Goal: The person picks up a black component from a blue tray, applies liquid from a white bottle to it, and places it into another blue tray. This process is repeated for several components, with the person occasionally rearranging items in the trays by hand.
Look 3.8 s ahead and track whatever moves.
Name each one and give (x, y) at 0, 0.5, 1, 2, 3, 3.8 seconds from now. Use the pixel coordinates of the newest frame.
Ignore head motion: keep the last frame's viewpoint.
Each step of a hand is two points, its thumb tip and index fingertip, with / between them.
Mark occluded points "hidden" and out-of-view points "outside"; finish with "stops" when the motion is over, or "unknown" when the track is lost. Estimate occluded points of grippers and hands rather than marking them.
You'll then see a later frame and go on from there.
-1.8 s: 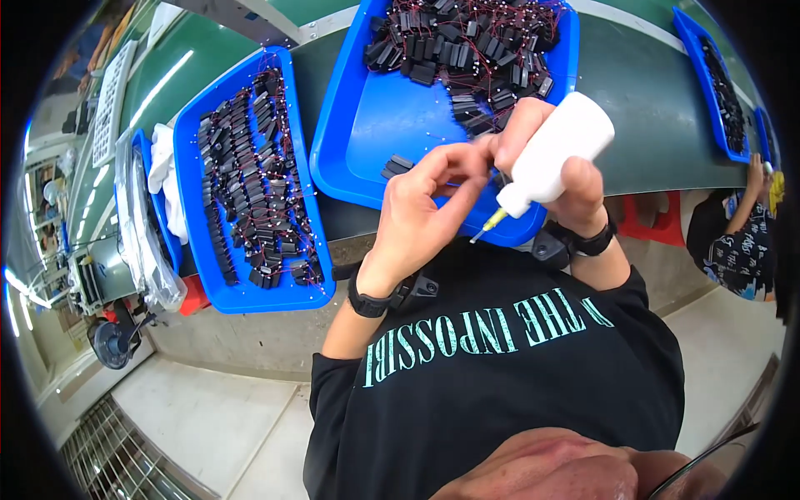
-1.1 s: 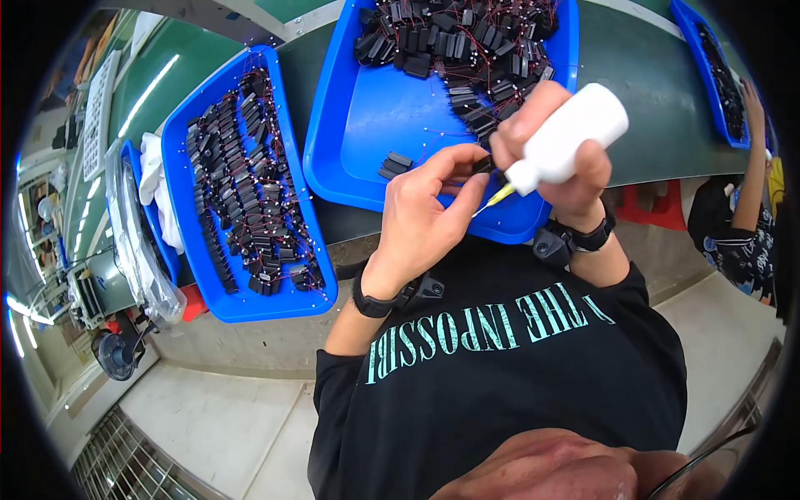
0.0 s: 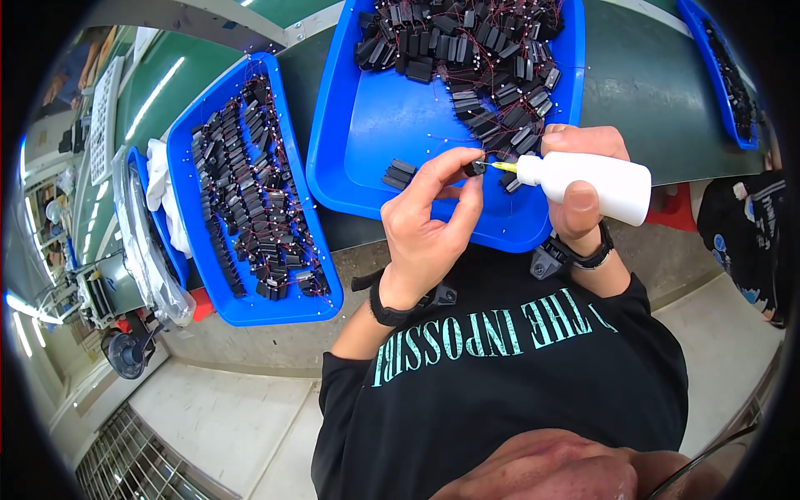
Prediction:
white glue bottle with yellow nozzle: (588, 184) (589, 181) (590, 179) (633, 128) (608, 136) (605, 134)
small black wired component: (475, 167) (474, 168) (475, 169) (246, 267) hidden hidden
bunch of black wired components: (400, 175) (400, 175) (400, 175) (400, 175) hidden (403, 148)
left hand: (474, 178)/(469, 152) (472, 179)/(470, 152) (474, 180)/(472, 153) (257, 278)/(242, 268) (384, 188)/(401, 160) (403, 164)/(395, 136)
right hand: (568, 190)/(550, 141) (571, 186)/(552, 137) (577, 181)/(553, 137) (655, 124)/(600, 91) (637, 120)/(572, 93) (626, 120)/(565, 102)

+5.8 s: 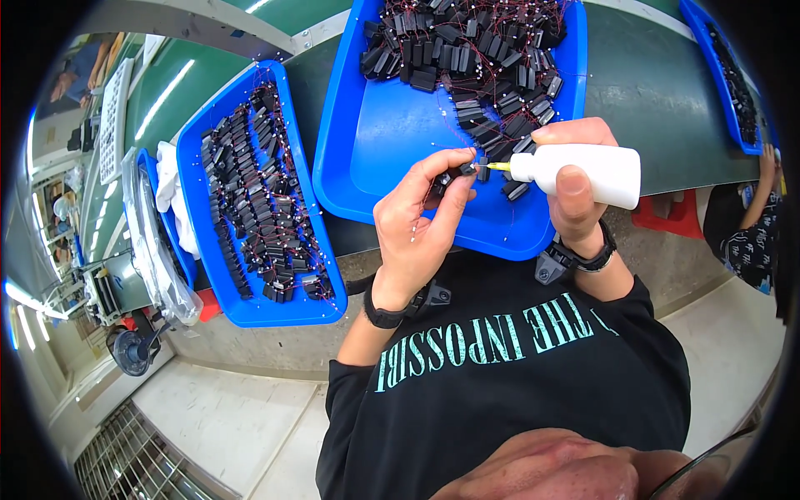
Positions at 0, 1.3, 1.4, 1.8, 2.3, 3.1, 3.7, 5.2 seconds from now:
white glue bottle with yellow nozzle: (579, 172) (558, 181) (560, 181) (563, 188) (565, 197) (545, 193) (545, 191) (600, 132)
bunch of black wired components: (455, 176) (454, 189) (454, 189) (454, 189) (454, 188) (455, 192) (455, 193) (247, 292)
left hand: (465, 179)/(462, 152) (475, 185)/(442, 122) (474, 185)/(443, 123) (473, 186)/(443, 124) (473, 186)/(440, 123) (474, 191)/(441, 122) (475, 190)/(442, 124) (260, 293)/(244, 267)
right hand: (563, 177)/(544, 130) (530, 187)/(520, 146) (530, 187)/(520, 146) unknown

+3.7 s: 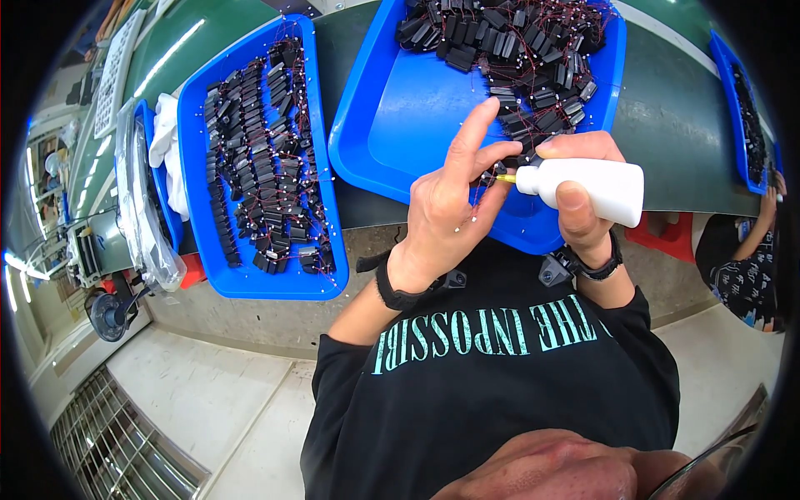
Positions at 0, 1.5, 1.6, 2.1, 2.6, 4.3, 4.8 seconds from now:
white glue bottle with yellow nozzle: (584, 187) (633, 142) (634, 143) (668, 176) (659, 205) (609, 209) (651, 178)
bunch of black wired components: (492, 174) (240, 254) (238, 258) hidden hidden hidden hidden
small black wired component: hidden (501, 164) (501, 164) (501, 164) (490, 154) (508, 170) (480, 143)
left hand: (502, 177)/(486, 102) (249, 261)/(236, 231) (249, 269)/(232, 235) (483, 202)/(489, 184) (509, 170)/(499, 154) (515, 179)/(511, 156) (495, 153)/(494, 142)
right hand: (551, 188)/(546, 151) (652, 133)/(602, 101) (649, 134)/(600, 102) (703, 187)/(657, 131) (684, 212)/(646, 154) (588, 216)/(581, 167) (682, 183)/(630, 143)

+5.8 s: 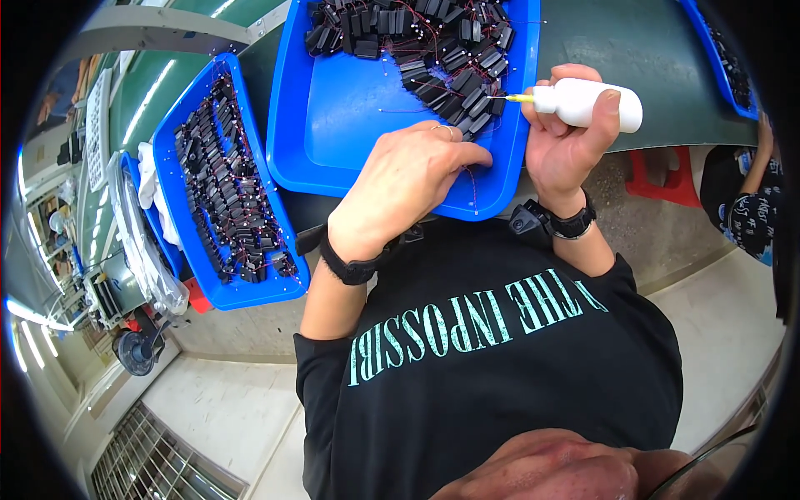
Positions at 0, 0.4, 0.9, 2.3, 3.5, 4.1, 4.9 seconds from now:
white glue bottle with yellow nozzle: (590, 104) (605, 126) (567, 146) (557, 141) (597, 85) (596, 90) (640, 130)
small black wired component: (402, 147) (406, 156) (389, 167) (390, 173) hidden hidden hidden
small black wired component: (455, 137) (448, 132) (435, 137) (435, 142) (232, 278) (233, 282) hidden
left hand: (457, 168)/(480, 158) (442, 149)/(442, 129) (431, 150)/(417, 124) (432, 155)/(418, 130) (235, 281)/(229, 272) (237, 290)/(229, 276) (480, 132)/(472, 118)
right hand: (619, 98)/(553, 72) (633, 124)/(574, 79) (565, 153)/(535, 99) (548, 144)/(523, 97) (615, 75)/(558, 53) (615, 79)/(558, 54) (677, 131)/(619, 90)

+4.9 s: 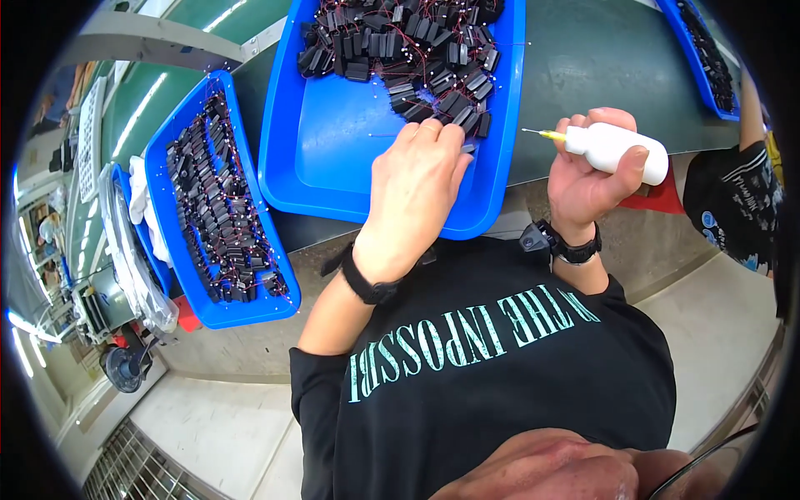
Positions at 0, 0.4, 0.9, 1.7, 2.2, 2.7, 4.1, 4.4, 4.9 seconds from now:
white glue bottle with yellow nozzle: (616, 150) (554, 126) (546, 172) (530, 166) (532, 162) (534, 161) (547, 189) (531, 185) (527, 180)
small black wired component: hidden (426, 157) (408, 151) (421, 159) (423, 161) hidden (398, 170) (402, 175) (405, 176)
small black wired component: (469, 147) (469, 147) (469, 147) (469, 147) (469, 147) (469, 147) (412, 158) (418, 159) (419, 160)
left hand: (462, 157)/(454, 145) (429, 176)/(422, 148) (415, 163)/(412, 138) (421, 174)/(416, 145) (421, 174)/(417, 145) unknown
right hand: (652, 148)/(596, 111) (603, 93)/(521, 87) (545, 175)/(515, 121) (510, 168)/(503, 120) (517, 160)/(505, 118) (521, 160)/(505, 118) (541, 211)/(525, 137) (507, 206)/(504, 134) (499, 191)/(500, 130)

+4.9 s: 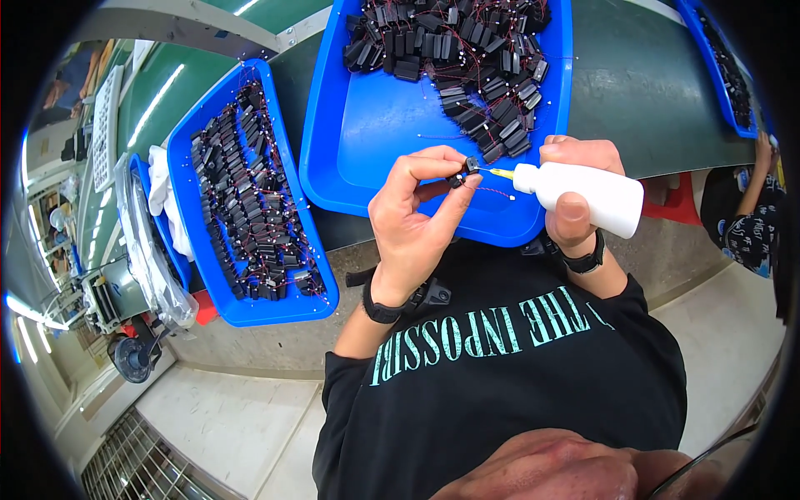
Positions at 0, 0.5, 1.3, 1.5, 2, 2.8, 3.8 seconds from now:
white glue bottle with yellow nozzle: (582, 195) (585, 190) (590, 182) (597, 185) (613, 132) (604, 129) (653, 169)
small black wired component: (456, 180) (456, 180) (462, 174) (449, 180) (241, 301) hidden hidden
small black wired component: (471, 165) (471, 165) (476, 160) (463, 167) (245, 293) (283, 293) hidden
left hand: (472, 185)/(454, 165) (473, 182)/(455, 166) (477, 174)/(460, 159) (465, 184)/(446, 168) (254, 295)/(241, 291) (294, 291)/(283, 285) (511, 148)/(512, 125)
right hand: (560, 204)/(556, 143) (567, 195)/(557, 141) (578, 188)/(561, 135) (597, 195)/(569, 140) (633, 125)/(583, 93) (619, 119)/(571, 90) (680, 174)/(636, 129)

